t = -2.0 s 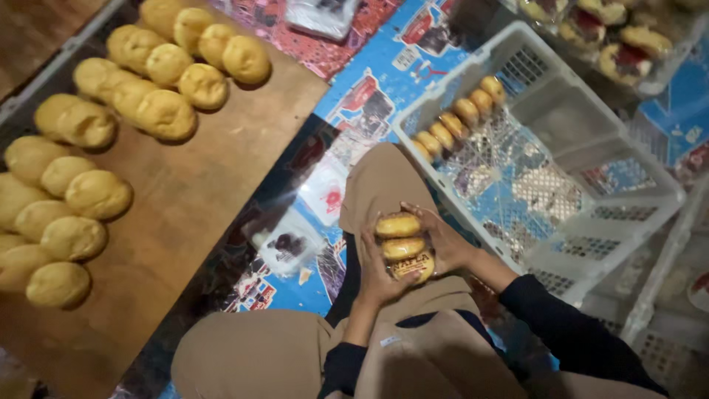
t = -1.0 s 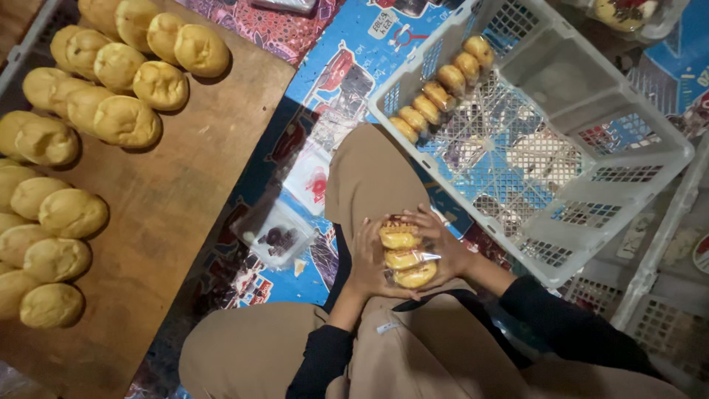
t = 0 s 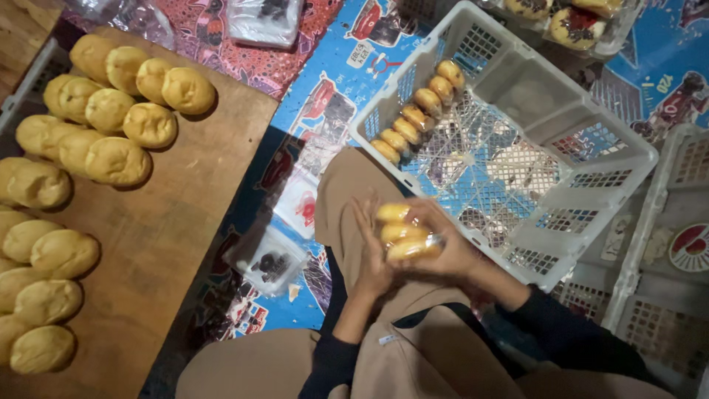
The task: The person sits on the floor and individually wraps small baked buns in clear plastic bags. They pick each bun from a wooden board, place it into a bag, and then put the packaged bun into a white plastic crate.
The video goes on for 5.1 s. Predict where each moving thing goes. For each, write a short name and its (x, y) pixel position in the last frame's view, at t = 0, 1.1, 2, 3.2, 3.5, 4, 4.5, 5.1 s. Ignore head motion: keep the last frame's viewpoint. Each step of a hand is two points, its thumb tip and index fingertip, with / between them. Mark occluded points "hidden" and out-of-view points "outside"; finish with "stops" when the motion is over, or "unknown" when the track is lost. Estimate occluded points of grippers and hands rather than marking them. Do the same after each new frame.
stack of three wrapped buns: (404, 233) (426, 168) stops
round yellow bun: (64, 254) (64, 254) (64, 254) (62, 268) (117, 261) (218, 354) outside outside
clear plastic bag with red logo: hidden (308, 216) (296, 218) outside outside (178, 394) outside outside
left hand: (395, 265)/(353, 204) (244, 349)/(253, 324) (253, 327)/(262, 311) outside outside outside/(150, 388) outside outside
right hand: (404, 267)/(409, 221) (301, 196)/(297, 193) (296, 202)/(292, 200) (39, 294)/(10, 262) (123, 284)/(88, 269) outside/(198, 360) outside outside

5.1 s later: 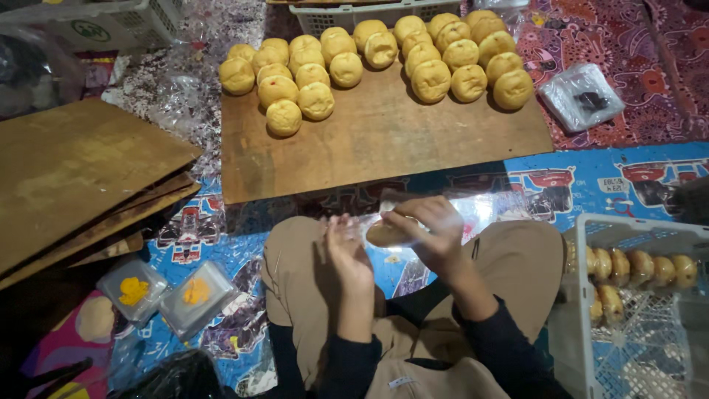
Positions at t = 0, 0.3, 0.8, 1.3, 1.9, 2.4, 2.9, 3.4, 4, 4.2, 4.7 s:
round yellow bun: (389, 233) (392, 268) (389, 271) (352, 219) (338, 255) (344, 245) (352, 219) (347, 212) stops
clear plastic bag with red logo: (388, 227) (392, 259) (393, 264) (349, 219) (338, 250) (344, 244) (352, 219) (347, 212) stops
clear plastic bag with red logo: hidden hidden hidden (464, 223) (464, 223) (464, 223) (464, 223) (463, 221) (472, 223) (474, 217) (268, 212)
left hand: (331, 223)/(332, 210) (390, 238)/(393, 230) (381, 240)/(381, 240) (352, 247)/(337, 227) (305, 238)/(307, 243) (327, 237)/(315, 248) (368, 220)/(347, 217) (407, 237)/(386, 220) (461, 232)/(449, 222) (492, 249)/(499, 238) (252, 215)/(258, 210)
right hand: (386, 227)/(382, 214) (391, 234)/(391, 215) (399, 244)/(402, 231) (351, 247)/(370, 200) (366, 224)/(361, 232) (426, 239)/(427, 239) (472, 210)/(474, 201) (475, 213)/(473, 203) (469, 246)/(463, 235) (472, 254)/(477, 238) (352, 94)/(354, 79)

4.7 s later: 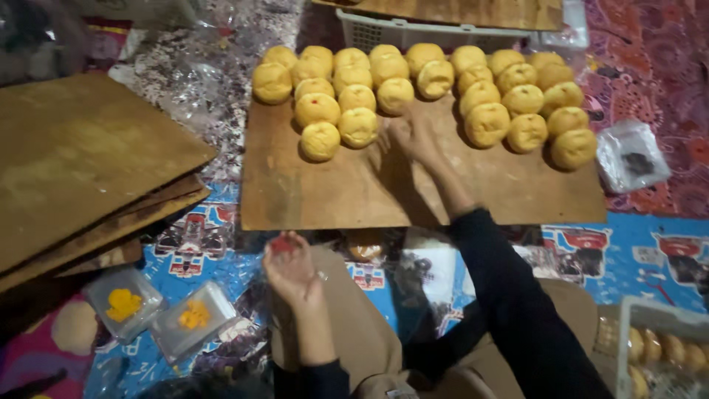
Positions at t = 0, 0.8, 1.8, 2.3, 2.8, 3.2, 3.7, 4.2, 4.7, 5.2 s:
round yellow bun: (395, 95) (416, 276) (450, 369) (388, 293) (408, 315) (421, 320) (415, 316) (392, 338) (353, 325) (365, 347)
clear plastic bag with red logo: (287, 253) (361, 254) (454, 364) (389, 287) (410, 313) (415, 311) (415, 310) (390, 335) (355, 316) (366, 337)
left hand: (267, 251)/(274, 244) (339, 251)/(353, 222) (429, 335)/(426, 335) (377, 312)/(370, 281) (413, 329)/(407, 287) (419, 324)/(410, 316) (207, 294)/(193, 284) (382, 310)/(387, 300) (326, 297)/(326, 284) (340, 328)/(350, 313)
right hand: (393, 128)/(397, 111) (416, 302)/(434, 261) (467, 359)/(458, 346) (433, 323)/(454, 279) (398, 337)/(407, 294) (404, 337)/(419, 286) (420, 338)/(421, 292) (411, 324)/(391, 306) (391, 282)/(386, 285) (393, 296)/(391, 299)

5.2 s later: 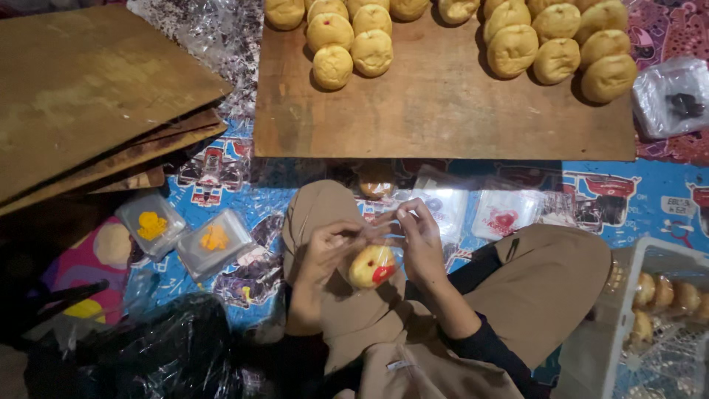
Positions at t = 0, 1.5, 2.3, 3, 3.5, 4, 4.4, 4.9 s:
round yellow bun: (372, 266) (365, 193) (374, 182) stops
clear plastic bag with red logo: (373, 257) (367, 194) (374, 182) stops
round yellow bun: (332, 67) (332, 67) (332, 67) (332, 67) (338, 78) (404, 196) (402, 204) (448, 277)
clear plastic bag with red logo: (502, 216) (502, 216) (510, 214) (436, 177) (252, 179) (383, 186) (428, 215) (471, 281)
left hand: (347, 241)/(359, 229) (348, 192)/(342, 195) (439, 233)/(428, 214) (429, 204)/(413, 167) (225, 190)/(232, 174) (363, 196)/(372, 159) (372, 186)/(380, 161) (432, 234)/(436, 238)
right hand: (400, 210)/(397, 214) (498, 214)/(506, 197) (516, 209)/(516, 200) (467, 209)/(481, 198) (332, 89)/(343, 58) (410, 222)/(420, 187) (422, 229)/(421, 224) (446, 236)/(453, 223)

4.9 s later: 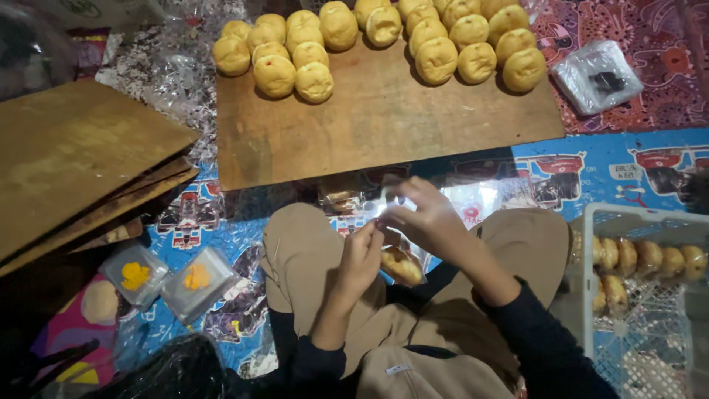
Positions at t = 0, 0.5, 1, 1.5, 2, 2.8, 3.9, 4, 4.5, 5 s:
round yellow bun: (401, 265) (364, 284) (378, 298) (327, 209) (363, 288) (329, 202) (327, 195) stops
clear plastic bag with red logo: (400, 255) (364, 279) (380, 291) (328, 207) (361, 282) (331, 201) stops
round yellow bun: (436, 61) (436, 61) (436, 61) (436, 61) (436, 61) (436, 61) (436, 61) (436, 61) (439, 95) (430, 96)
clear plastic bag with dark logo: (400, 205) (400, 205) (400, 205) (400, 205) (400, 205) (398, 216) (367, 184) (333, 191) (323, 194) (330, 203)
left hand: (384, 230)/(389, 233) (355, 256)/(367, 254) (370, 274)/(369, 278) (336, 248)/(333, 227) (337, 250)/(348, 254) (310, 206)/(308, 209) (360, 187)/(358, 172) (308, 175)/(314, 171) (287, 198)/(303, 188) (303, 204)/(318, 194)
right hand: (386, 225)/(388, 212) (427, 201)/(425, 190) (384, 279)/(369, 258) (380, 254)/(395, 206) (375, 251)/(360, 245) (411, 212)/(417, 204) (388, 241)/(372, 212) (385, 176)/(375, 173) (438, 110)/(450, 83) (427, 98)/(438, 69)

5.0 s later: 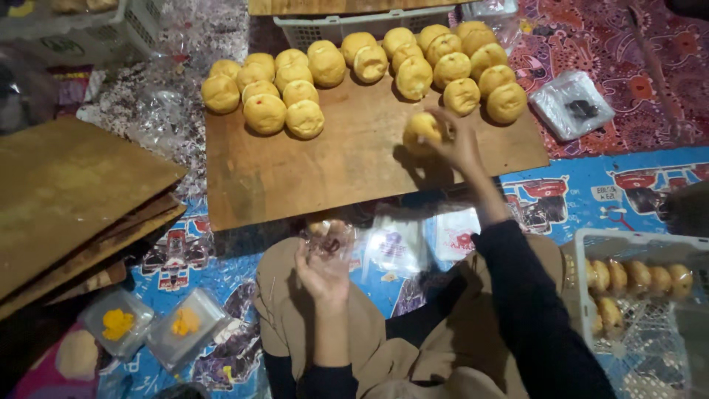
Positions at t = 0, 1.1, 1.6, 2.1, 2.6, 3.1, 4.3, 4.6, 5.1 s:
round yellow bun: (422, 133) (406, 119) stops
round yellow bun: (461, 96) (385, 255) (384, 272) (426, 334) (360, 268) (369, 313) (377, 325) (369, 335) (314, 310)
clear plastic bag with dark logo: (329, 244) (345, 244) (383, 266) (425, 321) (357, 265) (369, 308) (379, 325) (364, 326) (316, 309)
left hand: (300, 243)/(315, 232) (319, 246)/(335, 226) (345, 250)/(335, 232) (407, 287)/(400, 291) (342, 275)/(339, 252) (345, 282)/(356, 283) (367, 297)/(371, 298) (335, 290)/(334, 291) (284, 317)/(279, 319)
right hand: (418, 135)/(428, 107) (387, 275)/(396, 235) (393, 288)/(396, 283) (429, 290)/(418, 278) (491, 247)/(488, 222) (374, 315)/(372, 278) (381, 301)/(369, 307) (376, 318)/(367, 312) (351, 302)/(353, 317)

